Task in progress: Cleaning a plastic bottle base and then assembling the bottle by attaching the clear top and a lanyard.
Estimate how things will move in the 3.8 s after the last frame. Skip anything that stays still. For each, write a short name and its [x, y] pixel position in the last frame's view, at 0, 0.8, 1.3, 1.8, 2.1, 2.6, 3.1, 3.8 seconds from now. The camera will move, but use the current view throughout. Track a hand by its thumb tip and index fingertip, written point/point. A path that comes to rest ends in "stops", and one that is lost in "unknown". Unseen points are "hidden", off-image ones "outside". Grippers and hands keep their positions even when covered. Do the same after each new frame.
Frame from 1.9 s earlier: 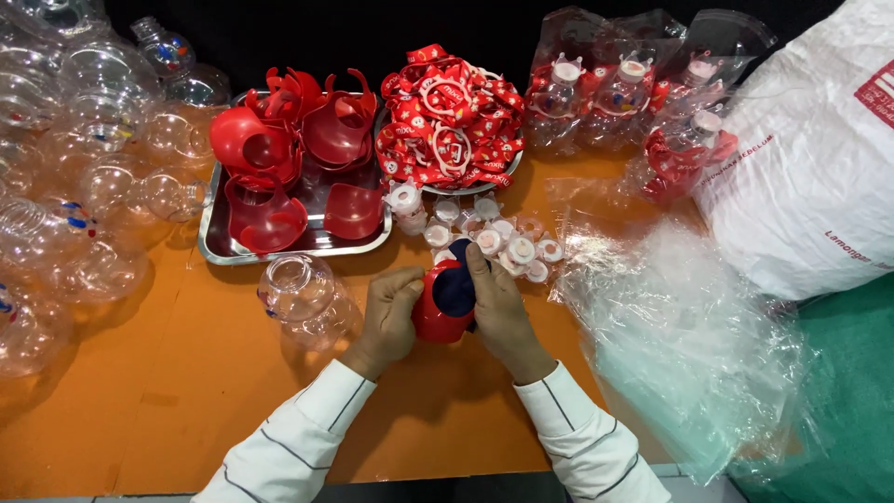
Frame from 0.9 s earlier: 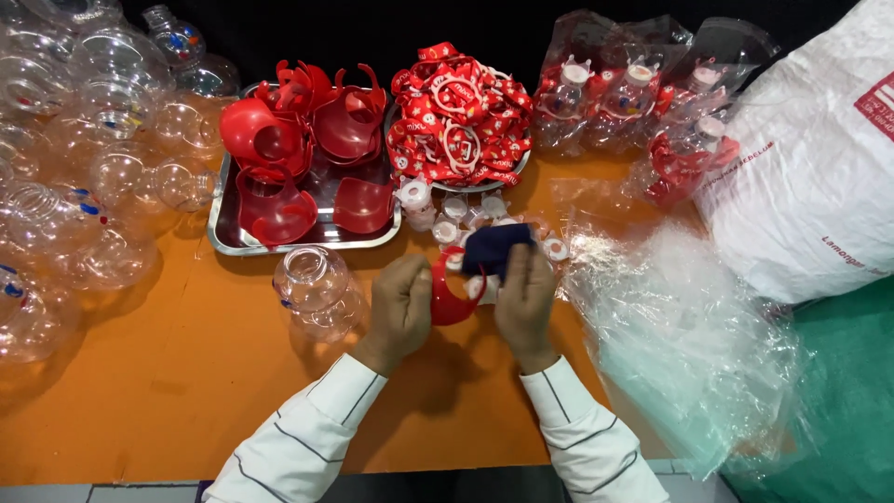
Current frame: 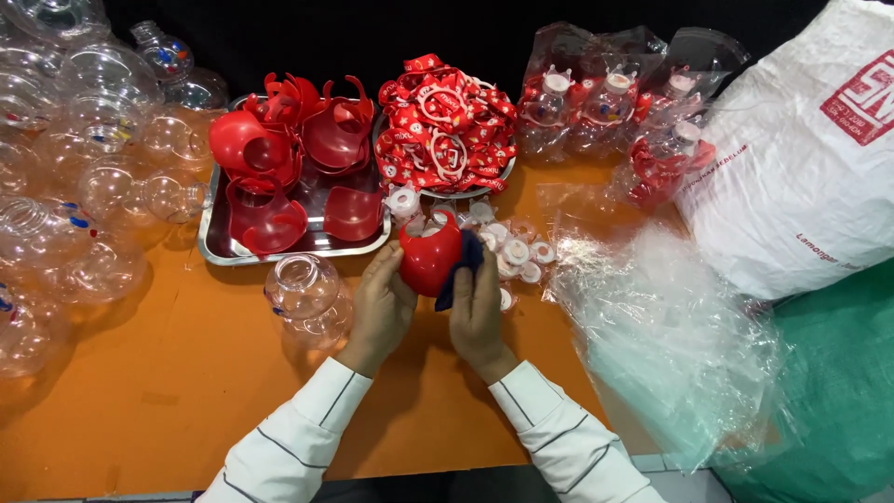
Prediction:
red plastic bottle base: [429, 257] [429, 276] [426, 268] [415, 288] [416, 290] [409, 280] [420, 282] [423, 258]
dark blue cloth: [465, 265] [452, 283] [432, 300] [429, 280] [421, 271] [413, 242] [444, 245] [449, 335]
left hand: [395, 248]/[409, 245] [435, 274]/[437, 253] [404, 251]/[433, 260] [395, 256]/[422, 262] [387, 261]/[414, 262] [386, 253]/[415, 251] [392, 247]/[420, 240] [399, 261]/[404, 225]
right hand: [465, 267]/[467, 233] [439, 281]/[450, 274] [419, 287]/[419, 271] [422, 273]/[424, 268] [416, 265]/[412, 262] [405, 269]/[403, 263] [438, 265]/[440, 251] [445, 341]/[444, 332]

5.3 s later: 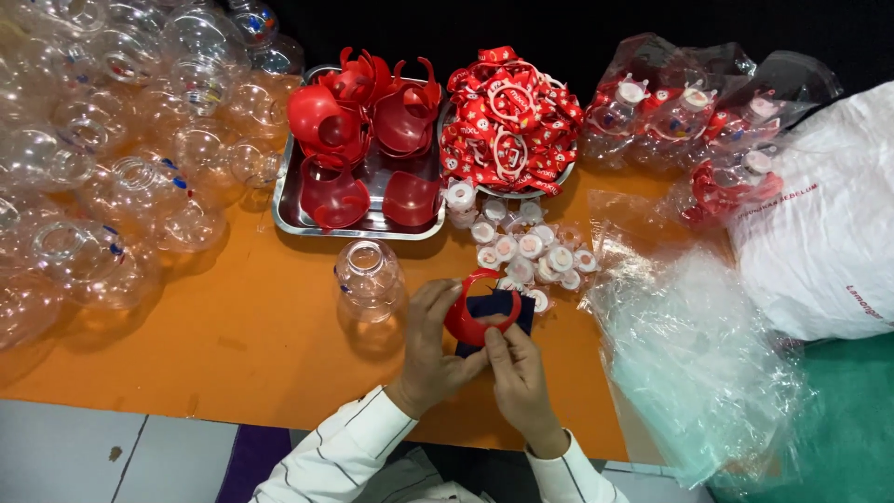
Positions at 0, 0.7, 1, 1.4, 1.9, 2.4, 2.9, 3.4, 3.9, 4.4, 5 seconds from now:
red plastic bottle base: [478, 314] [414, 333] [413, 333] [430, 346] [394, 289] [384, 267] [387, 274] [389, 274] [389, 275] [396, 276] [398, 269]
dark blue cloth: [500, 319] [500, 319] [500, 319] [500, 319] [500, 319] [500, 319] [500, 319] [500, 319] [500, 319] [471, 307] [467, 312]
clear plastic bottle: [369, 279] [367, 282] [371, 284] [393, 316] [390, 276] [382, 261] [386, 267] [388, 268] [389, 269] [396, 273] [398, 267]
left hand: [498, 337]/[458, 287] [376, 304]/[383, 278] [398, 316]/[379, 274] [408, 343]/[394, 301] [402, 326]/[349, 255] [412, 303]/[370, 240] [413, 313]/[373, 247] [413, 310]/[372, 247] [419, 315]/[371, 250] [413, 320]/[374, 252] [372, 305]/[350, 242]
right hand: [504, 330]/[474, 325] [442, 303]/[434, 331] [429, 302]/[426, 329] [436, 296]/[438, 324] [379, 330]/[416, 252] [393, 299]/[421, 234] [379, 310]/[419, 241] [386, 312]/[421, 248] [440, 315]/[472, 275] [463, 342]/[450, 314] [467, 314]/[478, 281]

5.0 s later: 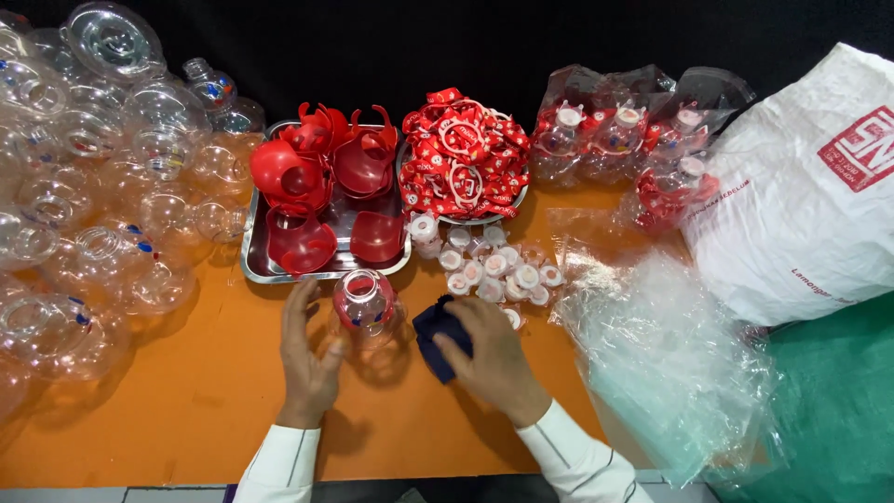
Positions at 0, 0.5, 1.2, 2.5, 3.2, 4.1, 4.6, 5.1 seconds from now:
dark blue cloth: [441, 337] [461, 341] stops
red lanyard with pink ring: hidden hidden [469, 87] [486, 411] [449, 369] [376, 392] [369, 382] [371, 381]
left hand: [338, 339]/[314, 282] [389, 205]/[389, 188] [463, 93]/[463, 75] [439, 350]/[462, 337] [301, 325]/[336, 298] [372, 340]/[390, 334] [343, 326]/[335, 323] [345, 307]/[343, 311]
right hand: [437, 338]/[445, 305] [479, 149]/[493, 147] [476, 84]/[480, 80] [542, 388]/[526, 380] [589, 353]/[585, 372] [407, 358]/[389, 344] [384, 307]/[387, 308] [379, 293]/[390, 301]

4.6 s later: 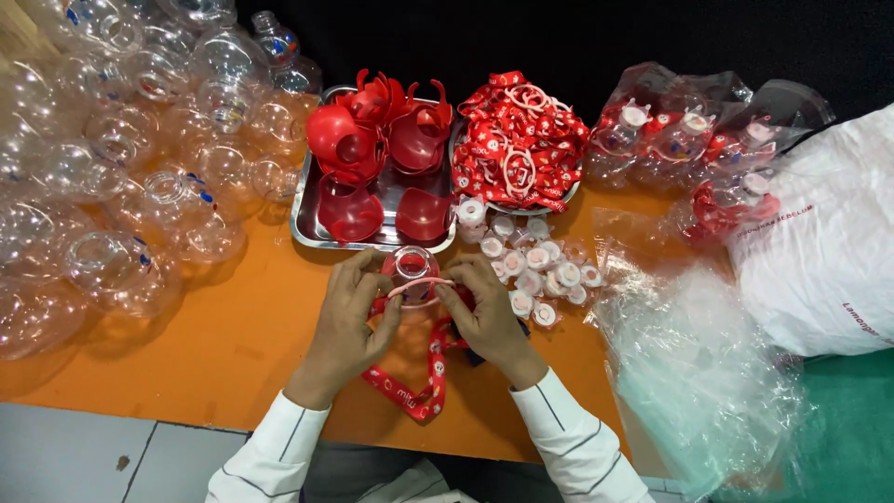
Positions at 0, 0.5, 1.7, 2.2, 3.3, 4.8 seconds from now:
red lanyard with pink ring: [416, 356] [415, 355] [421, 371] [425, 373] [426, 371] [429, 380]
left hand: [397, 298]/[389, 294] [398, 279]/[395, 283] [410, 293]/[405, 297] [402, 294]/[397, 306] [395, 310]/[401, 299] [426, 376]/[402, 302]
right hand: [438, 285]/[438, 286] [433, 270]/[440, 280] [457, 282]/[460, 301] [462, 289]/[465, 311] [472, 286]/[460, 301] [472, 311]/[474, 289]

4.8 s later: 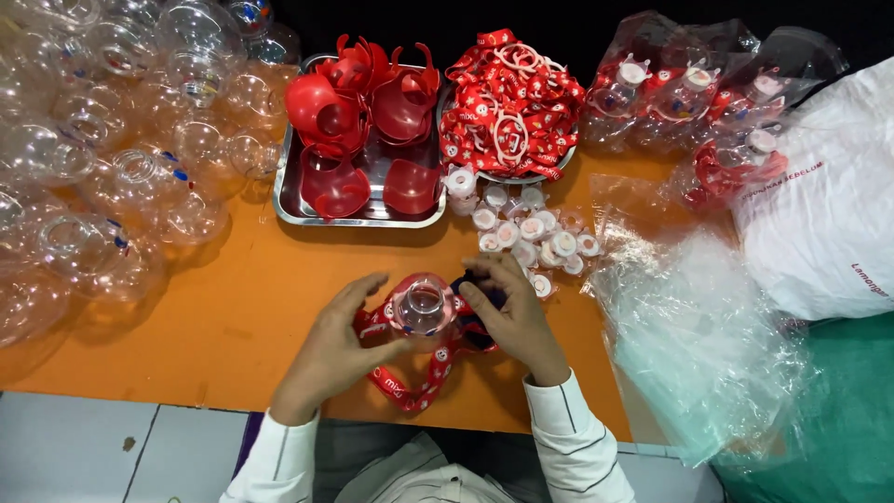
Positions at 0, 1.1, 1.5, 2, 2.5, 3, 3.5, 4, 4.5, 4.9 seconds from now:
red plastic bottle base: [420, 307] [436, 276] [434, 270] [440, 259] [446, 254] [452, 249] [457, 245] [453, 253] [437, 260] hidden
clear plastic bottle: [422, 307] [439, 272] [439, 264] [442, 250] [445, 257] [445, 257] [444, 253] [446, 264] [442, 267] [437, 269]
red lanyard with pink ring: [416, 358] [368, 325] [341, 324] [380, 332] [394, 326] [413, 348] stops
small white bottle cap: hidden hidden hidden hidden hidden hidden hidden [577, 246] [470, 245] [441, 249]
left hand: [413, 354]/[387, 279] [320, 334]/[319, 292] [219, 372]/[231, 314] [296, 438]/[341, 405] [325, 376]/[336, 372] [355, 331]/[320, 290] [469, 284]/[446, 211] [467, 290]/[447, 222] [465, 297]/[443, 227] [470, 295]/[442, 228]
right hand: [460, 286]/[462, 264] [418, 307]/[427, 242] [417, 282]/[429, 229] [418, 260]/[446, 203] [433, 393]/[432, 382] [496, 358]/[496, 342] [564, 272]/[590, 245] [552, 248]/[567, 212] [464, 268]/[458, 220] [438, 266]/[425, 228]

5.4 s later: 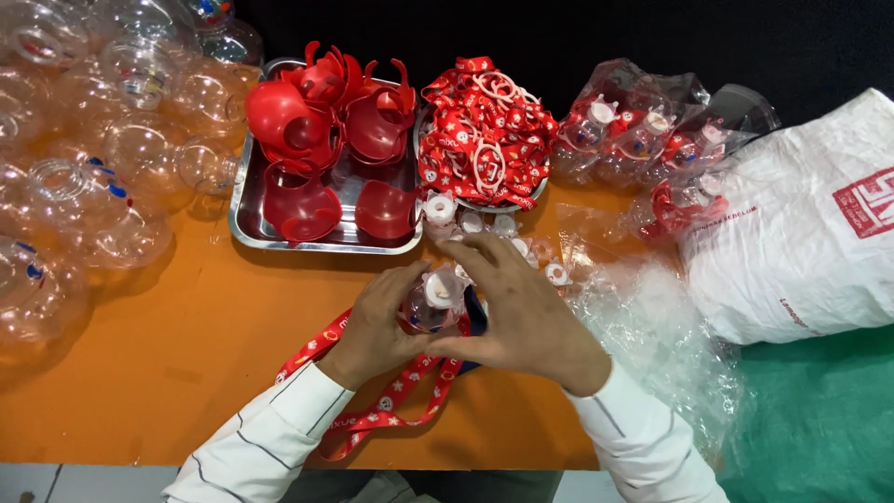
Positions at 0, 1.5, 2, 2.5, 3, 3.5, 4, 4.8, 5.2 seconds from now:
right hand: [425, 359]/[435, 243] [451, 315]/[423, 249] [448, 330]/[426, 237] [433, 311]/[434, 265] [444, 313]/[443, 306] [436, 308]/[443, 304] [437, 310]/[445, 309] [436, 302]/[430, 290] [444, 301]/[439, 288]

